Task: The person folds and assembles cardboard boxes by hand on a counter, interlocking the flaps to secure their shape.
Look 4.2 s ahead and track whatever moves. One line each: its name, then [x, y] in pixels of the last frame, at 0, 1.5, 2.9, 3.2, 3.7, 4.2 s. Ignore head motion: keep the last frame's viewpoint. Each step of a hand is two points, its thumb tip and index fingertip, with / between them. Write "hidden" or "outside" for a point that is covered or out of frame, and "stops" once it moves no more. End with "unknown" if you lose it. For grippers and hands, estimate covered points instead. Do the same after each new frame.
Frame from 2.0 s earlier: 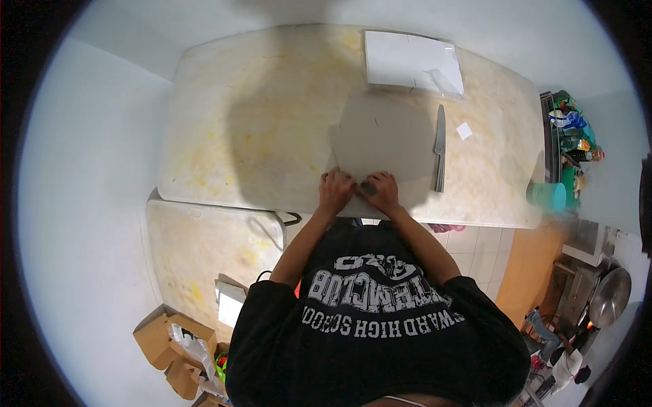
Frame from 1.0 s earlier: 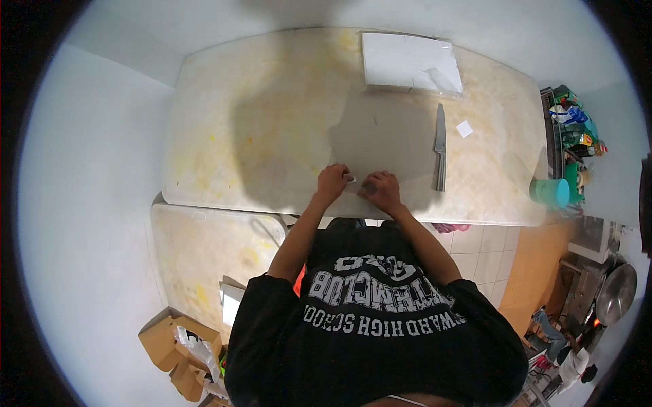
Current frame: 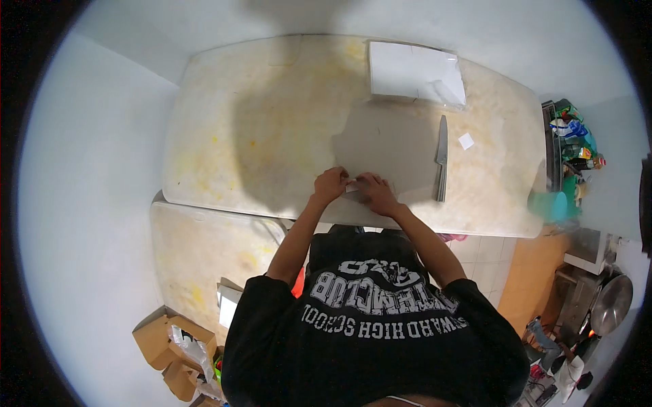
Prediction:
left hand: [350, 181]/[346, 176] [352, 190]/[342, 178] [339, 157]/[340, 153] [339, 165]/[337, 155] [340, 167]/[341, 148] [350, 170]/[352, 155]
right hand: [363, 201]/[353, 181] [362, 198]/[355, 186] [349, 146]/[347, 142] [348, 164]/[343, 149] [358, 169]/[352, 152] [365, 155]/[363, 135]

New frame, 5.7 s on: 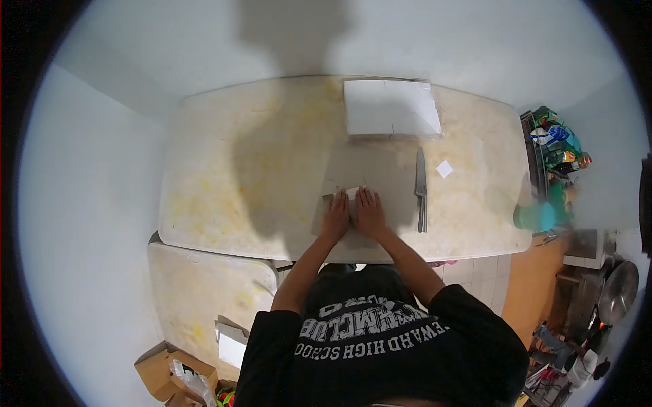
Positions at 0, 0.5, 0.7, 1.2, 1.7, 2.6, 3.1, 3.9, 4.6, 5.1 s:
grey-and-white cardboard box blank: [354, 211] [346, 213] [347, 213] [341, 211] [353, 209] [346, 198] stops
left hand: [345, 211]/[347, 191] [362, 208]/[353, 188] [367, 218]/[357, 189] [355, 215]/[346, 180] [363, 221]/[367, 183] [357, 227]/[355, 220] [361, 237]/[362, 218] [373, 226]/[374, 214] [375, 222]/[376, 219] [375, 218]/[376, 216]
right hand: [355, 210]/[358, 190] [370, 191]/[361, 172] [370, 187]/[363, 172] [357, 213]/[358, 184] [376, 208]/[373, 195] [379, 229]/[375, 216] [373, 217]/[372, 213] [383, 228]/[383, 217] [391, 232]/[384, 218] [395, 225]/[382, 215]

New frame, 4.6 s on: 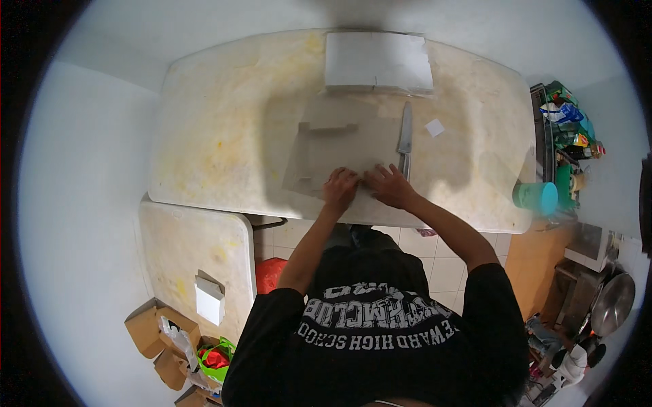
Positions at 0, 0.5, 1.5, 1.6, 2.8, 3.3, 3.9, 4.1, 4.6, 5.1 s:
grey-and-white cardboard box blank: [328, 156] [329, 154] [328, 151] [331, 151] [330, 150] [331, 153] [337, 158] [316, 157] [306, 159] [305, 160]
left hand: [357, 180]/[357, 177] [356, 176]/[357, 174] [346, 173]/[348, 158] [336, 183]/[339, 165] [322, 176]/[325, 172] [318, 169]/[315, 154] [317, 132]/[320, 129] [294, 128]/[299, 126] [329, 183]/[331, 160] [331, 187]/[328, 154]
right hand: [373, 193]/[367, 177] [379, 185]/[365, 174] [355, 171]/[360, 161] [353, 177]/[352, 166] [342, 174]/[344, 164] [347, 148]/[350, 139] [377, 141]/[375, 114] [361, 147]/[356, 120] [339, 140]/[336, 129] [342, 149]/[334, 137]

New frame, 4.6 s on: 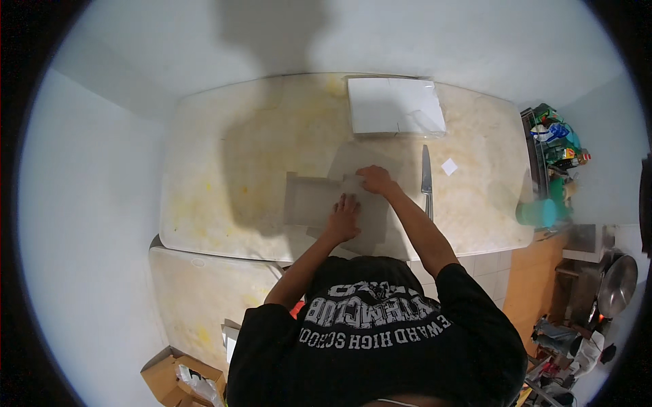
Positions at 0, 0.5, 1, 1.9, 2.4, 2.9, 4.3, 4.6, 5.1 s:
left hand: [356, 224]/[357, 202] [357, 228]/[353, 197] [352, 211]/[354, 187] [362, 213]/[369, 189] [361, 215]/[368, 189] [342, 244]/[351, 223] [341, 218]/[343, 214] [343, 221]/[343, 215] [346, 225]/[351, 216]
right hand: [362, 183]/[357, 172] [366, 191]/[358, 180] [356, 210]/[357, 186] [382, 193]/[380, 182] [376, 209]/[378, 189] [366, 246]/[365, 223] [360, 223]/[361, 216] [360, 224]/[366, 216] [365, 236]/[366, 217]

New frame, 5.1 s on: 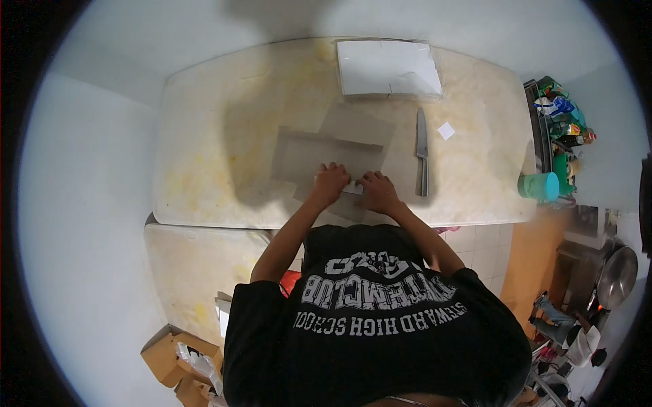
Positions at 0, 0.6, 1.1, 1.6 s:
left hand: [340, 190]/[345, 181] [360, 181]/[364, 175] [357, 185]/[361, 174] [356, 189]/[365, 177]
right hand: [359, 201]/[360, 182] [372, 204]/[371, 183] [370, 183]/[377, 182] [373, 184]/[381, 181]

